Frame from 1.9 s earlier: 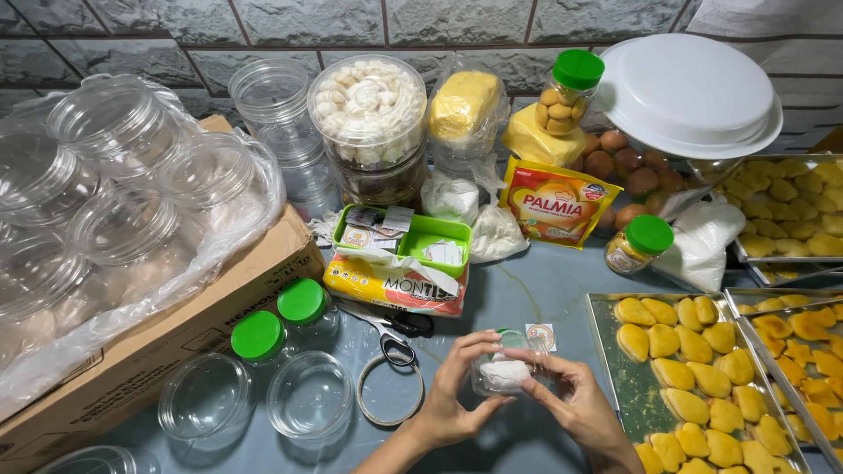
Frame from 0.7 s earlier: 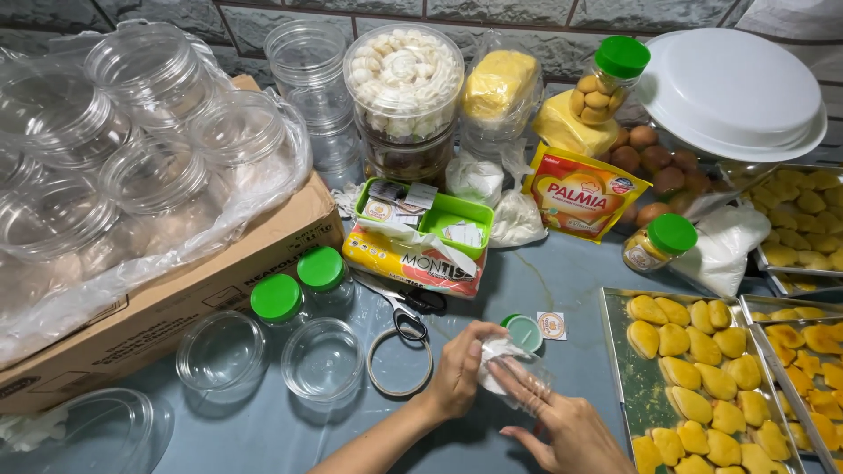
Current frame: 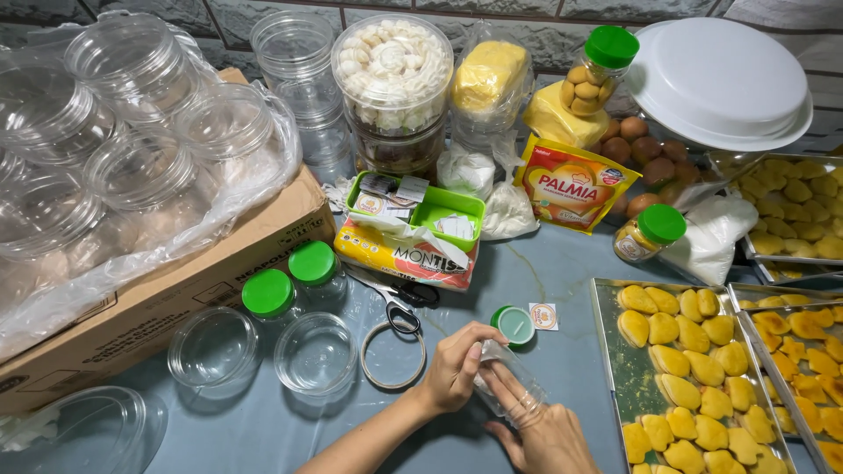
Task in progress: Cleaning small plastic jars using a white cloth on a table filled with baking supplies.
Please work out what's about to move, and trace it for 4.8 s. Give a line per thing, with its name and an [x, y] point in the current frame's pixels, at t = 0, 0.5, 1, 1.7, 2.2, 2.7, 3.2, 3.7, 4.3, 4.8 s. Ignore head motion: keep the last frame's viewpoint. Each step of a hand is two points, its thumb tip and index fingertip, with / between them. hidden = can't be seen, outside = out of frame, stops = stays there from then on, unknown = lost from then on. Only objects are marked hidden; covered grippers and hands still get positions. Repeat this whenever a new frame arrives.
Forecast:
small clear plastic jar: [508, 382] [509, 383] [506, 378] [513, 356] [525, 366] [519, 374] [516, 378] [524, 369] [535, 368] [531, 375]
white wiping cloth: [487, 367] [492, 373] [488, 365] [492, 338] [511, 365] [490, 355] [495, 357] [506, 368] [529, 366] [518, 377]
left hand: [476, 346]/[502, 344] [477, 365]/[500, 342] [467, 350]/[493, 339] [489, 359]/[498, 312] [503, 379]/[510, 332] [501, 380]/[506, 329] [496, 368]/[514, 338] [508, 392]/[510, 332] [509, 389]/[508, 344] [513, 405]/[521, 351]
right hand: [487, 429]/[484, 371] [537, 446]/[515, 383] [481, 430]/[484, 369] [509, 400]/[492, 363] [575, 432]/[505, 372] [552, 443]/[495, 375] [506, 417]/[495, 377] [523, 406]/[501, 380] [558, 393]/[530, 371] [544, 407]/[521, 394]

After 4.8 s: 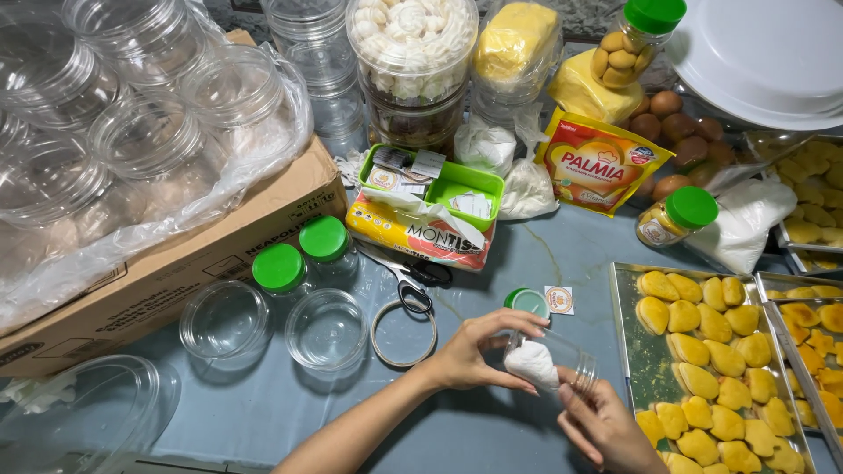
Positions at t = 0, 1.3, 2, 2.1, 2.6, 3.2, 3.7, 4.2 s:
small clear plastic jar: [548, 362] [546, 352] [529, 348] [527, 341] [536, 355] [545, 345] [547, 355] [528, 346]
white wiping cloth: [532, 363] [529, 338] [511, 333] [512, 325] [515, 346] [523, 328] [525, 348] [510, 329]
left hand: [529, 393]/[539, 338] [522, 346]/[531, 309] [522, 340]/[526, 295] [521, 338]/[521, 298] [523, 370]/[524, 309] [520, 338]/[527, 310] [518, 364]/[530, 314] [523, 348]/[525, 307]
right hand: [558, 394]/[535, 380] [529, 380]/[531, 352] [532, 383]/[512, 351] [524, 373]/[512, 342] [532, 412]/[519, 357] [523, 380]/[521, 347] [576, 376]/[513, 353] [526, 383]/[512, 351]

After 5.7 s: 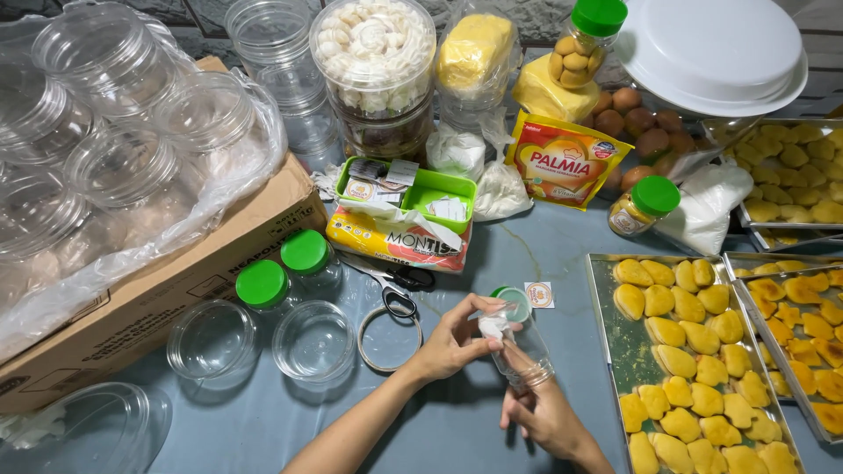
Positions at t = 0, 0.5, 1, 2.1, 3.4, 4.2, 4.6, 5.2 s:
small clear plastic jar: [515, 346] [523, 336] [528, 348] [526, 345] [534, 349] [514, 350] stops
white wiping cloth: [494, 327] [505, 323] [518, 339] [505, 333] [514, 339] [503, 336] [505, 357] [502, 337]
left hand: [499, 345]/[498, 317] [481, 332]/[496, 313] [504, 354]/[498, 328] [482, 335]/[498, 317] [502, 354]/[502, 324] [501, 338]/[510, 318] [501, 383]/[511, 325] [504, 364]/[512, 315]
right hand: [499, 401]/[497, 337] [504, 374]/[499, 341] [571, 392]/[523, 345] [516, 363]/[502, 335] [540, 365]/[509, 344] [546, 396]/[501, 349] [525, 403]/[508, 370] [531, 396]/[501, 353]

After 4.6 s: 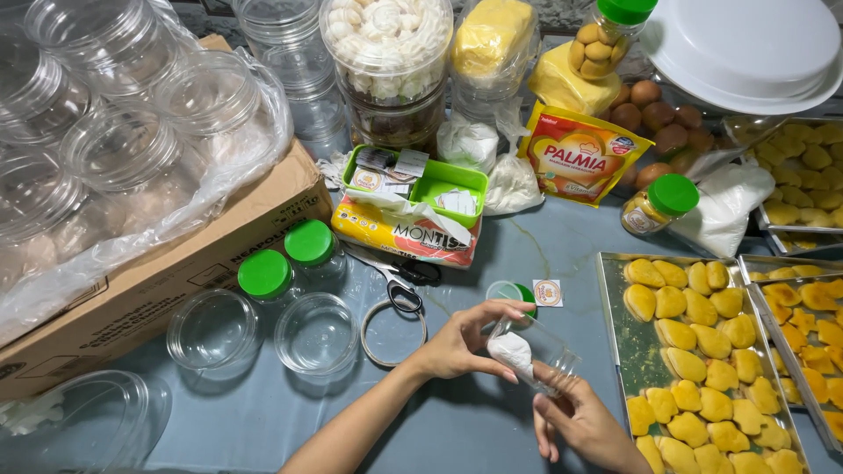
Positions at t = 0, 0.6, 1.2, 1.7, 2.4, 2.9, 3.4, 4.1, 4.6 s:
small clear plastic jar: [532, 353] [526, 351] [520, 353] [524, 350] [516, 335] [509, 334] [517, 340] [523, 333] [525, 344]
white wiping cloth: [512, 353] [509, 332] [501, 341] [507, 338] [569, 351] [550, 336] [548, 340] [552, 342] [558, 352]
left hand: [509, 381]/[522, 321] [512, 361]/[522, 311] [513, 371]/[524, 322] [515, 369]/[527, 326] [514, 352]/[508, 316] [511, 347]/[501, 311] [533, 371]/[518, 379] [522, 368]/[515, 316] [519, 340]/[537, 378]
right hand: [532, 401]/[515, 367] [536, 392]/[507, 349] [534, 399]/[502, 363] [511, 396]/[498, 361] [549, 351]/[561, 373] [551, 353]/[571, 330] [563, 345]/[555, 349] [562, 355]/[563, 364] [571, 353]/[566, 374]

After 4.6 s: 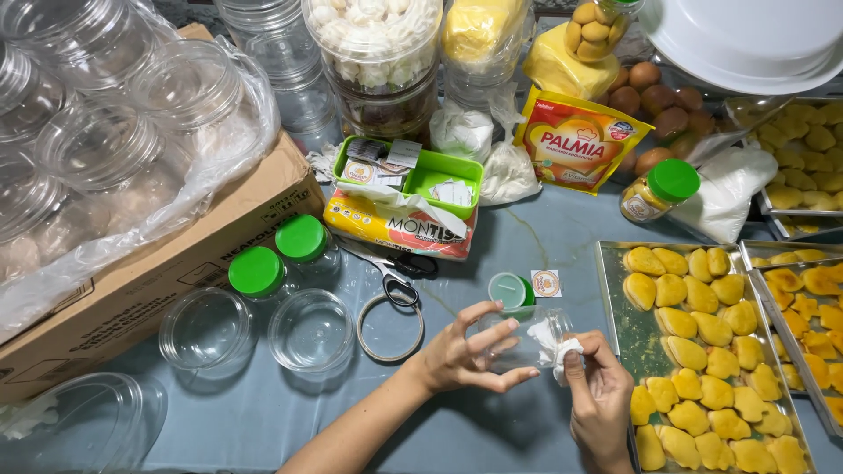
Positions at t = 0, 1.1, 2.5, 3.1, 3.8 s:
small clear plastic jar: [522, 340] [520, 338] [467, 302] [461, 295] [460, 296]
white wiping cloth: [556, 348] [552, 337] [531, 258] [496, 249] [496, 249]
left hand: [516, 335]/[534, 375] [523, 372]/[516, 305] [495, 317]/[442, 281] [485, 307]/[442, 283] [484, 306]/[442, 284]
right hand: [569, 348]/[565, 369] [562, 349]/[564, 355] [529, 248]/[533, 249] [513, 260]/[504, 250] [499, 315]/[510, 272]

